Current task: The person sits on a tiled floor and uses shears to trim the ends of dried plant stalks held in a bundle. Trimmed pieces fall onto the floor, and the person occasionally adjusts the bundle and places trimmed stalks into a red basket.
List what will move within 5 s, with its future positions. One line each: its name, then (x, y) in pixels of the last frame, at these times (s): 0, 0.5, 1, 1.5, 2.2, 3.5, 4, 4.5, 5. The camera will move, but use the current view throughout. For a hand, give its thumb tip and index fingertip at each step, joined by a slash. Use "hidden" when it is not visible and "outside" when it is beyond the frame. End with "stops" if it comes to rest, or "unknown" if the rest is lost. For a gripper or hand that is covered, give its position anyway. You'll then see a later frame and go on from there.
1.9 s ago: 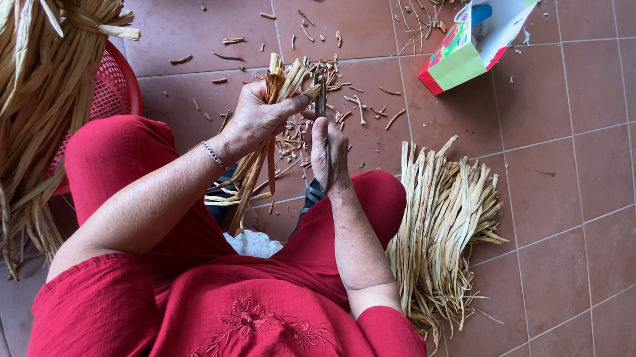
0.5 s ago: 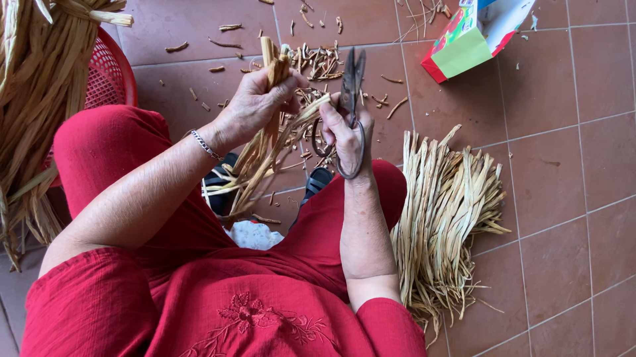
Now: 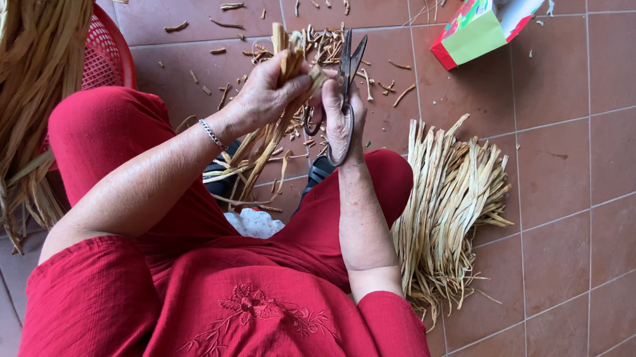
dark metal shears: (344, 89) (319, 92) (313, 95) (313, 89) (311, 90) (288, 179) (314, 135) (341, 101) (359, 81)
small bundle of dried stalks: (268, 119) (265, 116) (262, 121) (264, 118) (262, 119) hidden (226, 130) (276, 114) (296, 108)
left hand: (309, 78)/(308, 73) (301, 63)/(303, 60) (298, 62)/(304, 61) (300, 64)/(302, 67) (293, 62)/(298, 70) unknown
right hand: (330, 85)/(321, 77) (314, 93)/(311, 86) (310, 95)/(306, 94) (311, 93)/(306, 83) (312, 98)/(301, 99) (268, 182)/(290, 178) (291, 129)/(301, 125) (304, 102)/(316, 93) (317, 90)/(342, 56)

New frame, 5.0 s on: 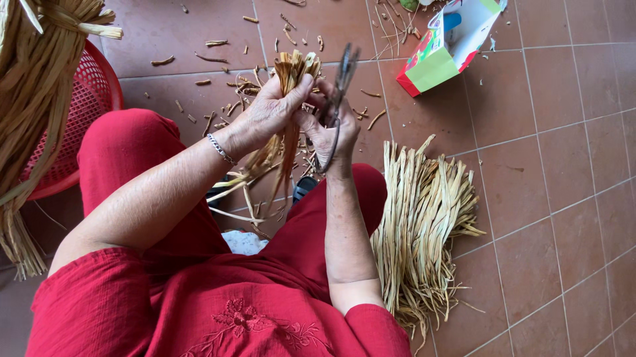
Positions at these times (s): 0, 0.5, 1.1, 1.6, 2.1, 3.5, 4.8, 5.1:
dark metal shears: (336, 104) (330, 95) (389, 137) (324, 199) (300, 206) (320, 125) (351, 138) (369, 138)
small bundle of dried stalks: (280, 129) (284, 136) (303, 80) (262, 81) (242, 84) (248, 93) (250, 111) (253, 110)
left hand: (307, 81)/(320, 86) (336, 114)/(330, 69) (296, 63)/(313, 72) outside outside (283, 94)/(285, 97) (270, 117)/(259, 112) (282, 121)/(283, 91)
right hand: (299, 113)/(320, 83) (312, 103)/(317, 91) (375, 126)/(390, 110) (305, 190)/(308, 178) (288, 210)/(287, 192) (321, 133)/(308, 125) (331, 140)/(351, 121) (366, 135)/(353, 133)

